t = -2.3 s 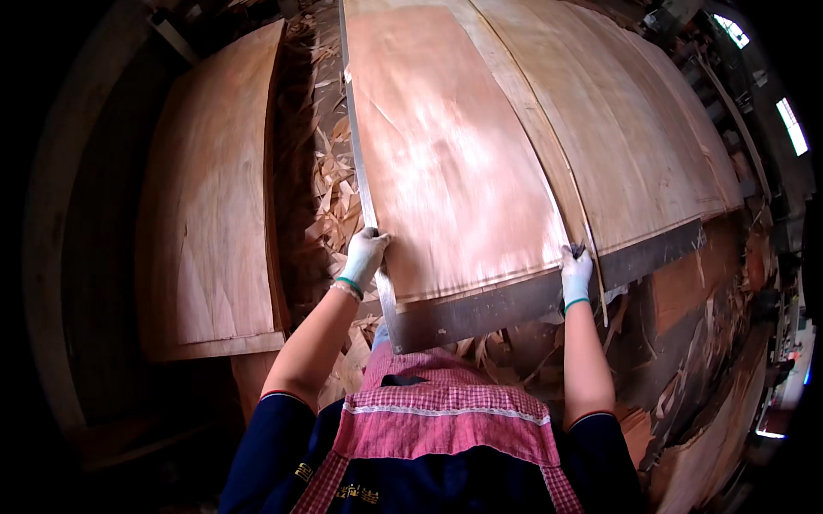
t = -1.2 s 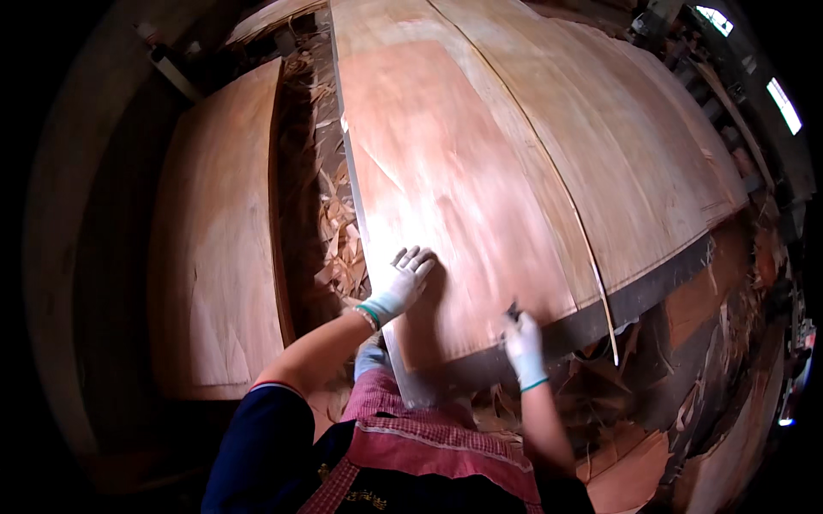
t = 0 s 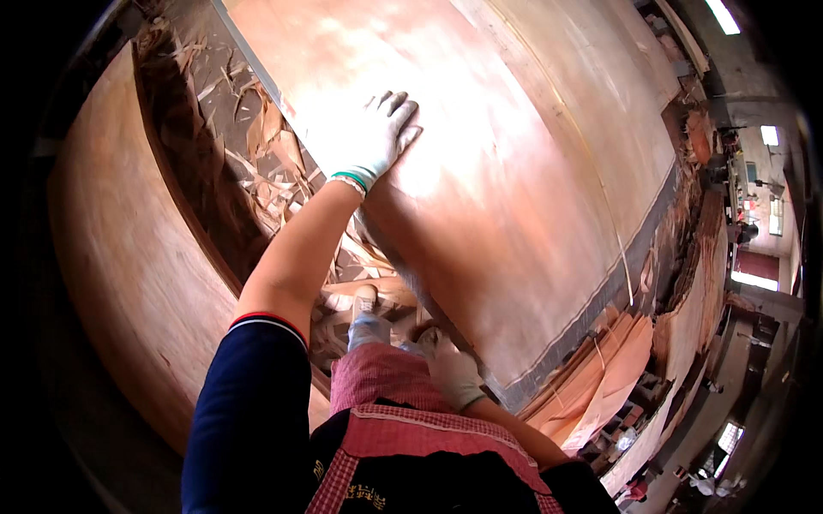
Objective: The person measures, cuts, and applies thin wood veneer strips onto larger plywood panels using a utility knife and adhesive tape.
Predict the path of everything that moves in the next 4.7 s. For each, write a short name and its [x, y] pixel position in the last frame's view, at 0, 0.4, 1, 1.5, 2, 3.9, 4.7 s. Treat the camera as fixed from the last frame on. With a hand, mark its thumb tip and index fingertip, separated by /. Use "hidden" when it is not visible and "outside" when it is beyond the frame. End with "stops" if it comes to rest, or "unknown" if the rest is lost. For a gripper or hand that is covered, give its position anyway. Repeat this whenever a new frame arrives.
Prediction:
utility knife: [422, 333] [433, 133] [546, 225] [616, 256] [662, 225] [698, 240] [764, 199]
large pink veneer sheet: [431, 154] [431, 154] [431, 154] [431, 154] [468, 171] [597, 118] [672, 149]
left hand: [418, 125]/[412, 100] [415, 143]/[413, 90] [487, 192]/[496, 171] [474, 181]/[457, 162] [477, 188]/[459, 177] [650, 186]/[650, 185] [610, 225]/[613, 208]
right hand: [431, 351]/[442, 343] [450, 151]/[453, 143] [555, 238]/[558, 232] [600, 264]/[607, 253] [652, 254]/[651, 246] [695, 247]/[694, 243] [760, 207]/[755, 190]

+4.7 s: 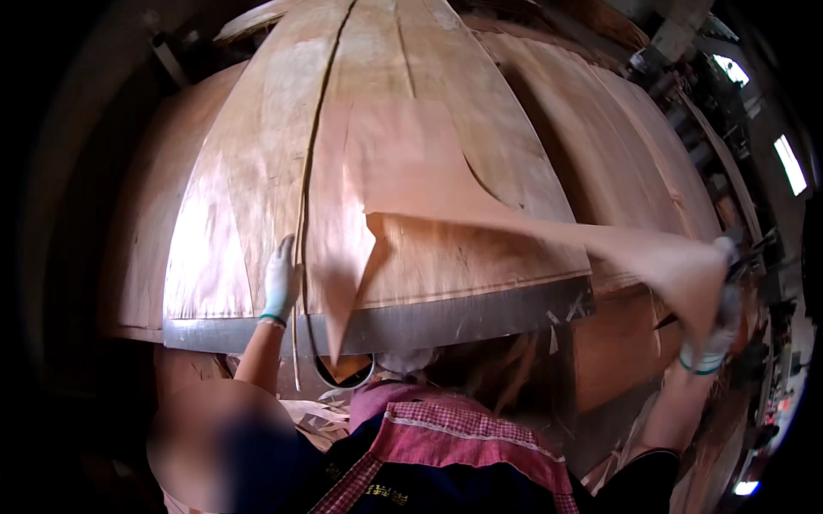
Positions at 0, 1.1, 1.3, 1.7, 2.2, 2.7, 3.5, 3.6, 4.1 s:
utility knife: [738, 267] [715, 232] [671, 178] [646, 172] [534, 296] [548, 322] [557, 330] [555, 328] [559, 238]
large pink veneer sheet: [411, 180] [419, 128] [329, 162] [325, 181] [404, 262] [438, 251] [438, 260] [437, 259] [448, 205]
left hand: [301, 266]/[291, 236] [343, 62]/[348, 50] [219, 155]/[225, 138] [341, 261]/[344, 235] [502, 175]/[485, 159] [389, 303]/[371, 301] [385, 336]/[384, 334] [382, 339]/[381, 336] [395, 251]/[397, 247]
right hand: [722, 296]/[705, 256] [728, 189]/[721, 179] [685, 129]/[672, 125] [648, 145]/[640, 153] [534, 296]/[527, 304] [539, 325]/[542, 326] [546, 332]/[549, 332] [545, 332]/[548, 333] [549, 249]/[553, 251]

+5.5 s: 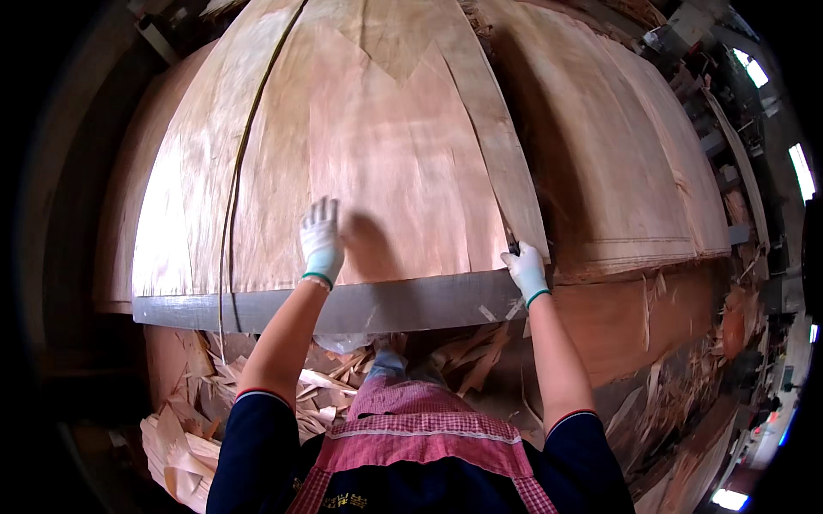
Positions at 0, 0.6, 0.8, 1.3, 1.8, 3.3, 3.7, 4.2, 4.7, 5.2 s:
utility knife: [512, 244] [454, 104] [518, 171] [437, 246] hidden [446, 148] [490, 202] [521, 169] [396, 50] [465, 8]
large pink veneer sheet: [399, 173] [366, 125] [402, 151] [397, 160] [397, 160] [397, 160] [397, 160] [397, 160] [397, 160] [303, 125]
narrow pink veneer strip: hidden hidden hidden hidden hidden hidden hidden [432, 95] [420, 81] [443, 22]
left hand: [339, 228]/[337, 201] [344, 203]/[349, 189] [374, 202]/[381, 189] [392, 180]/[404, 166] [394, 119]/[405, 102] [393, 121]/[398, 99] [434, 145]/[454, 131] [433, 140]/[432, 129] [420, 143]/[419, 129] [289, 150]/[292, 151]
right hand: [502, 253]/[511, 253] [433, 113]/[442, 121] [497, 181]/[498, 183] [431, 252]/[430, 262] [397, 122]/[402, 131] [444, 145]/[452, 145] [490, 212]/[500, 211] [508, 178]/[523, 167] [399, 63]/[402, 65] [459, 11]/[459, 14]

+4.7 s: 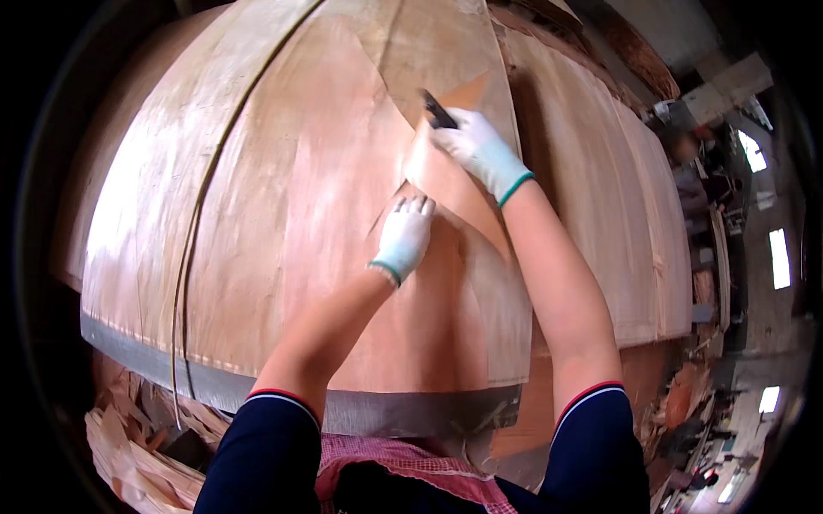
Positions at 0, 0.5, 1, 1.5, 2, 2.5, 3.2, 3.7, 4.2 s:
utility knife: [438, 113] [554, 94] [535, 363] [507, 451] [461, 461] [328, 448] outside outside outside
large pink veneer sheet: [360, 218] [288, 159] [211, 136] [189, 226] stops
narrow pink veneer strip: [453, 161] [511, 93] [589, 402] [503, 427] [503, 427] hidden hidden hidden hidden
white tape strip: hidden hidden hidden hidden [297, 401] [303, 443] [426, 486] outside outside
left hand: [427, 228]/[430, 210] [268, 190]/[271, 190] [229, 188]/[234, 171] [292, 439]/[291, 422] [303, 404]/[297, 399] [334, 483]/[334, 477] [366, 503]/[364, 492] outside outside
right hand: [438, 134]/[440, 136] [546, 98]/[540, 95] [588, 433]/[593, 424] [498, 457]/[500, 454] [452, 464]/[458, 464] [327, 461]/[330, 460] outside/[570, 504] outside outside

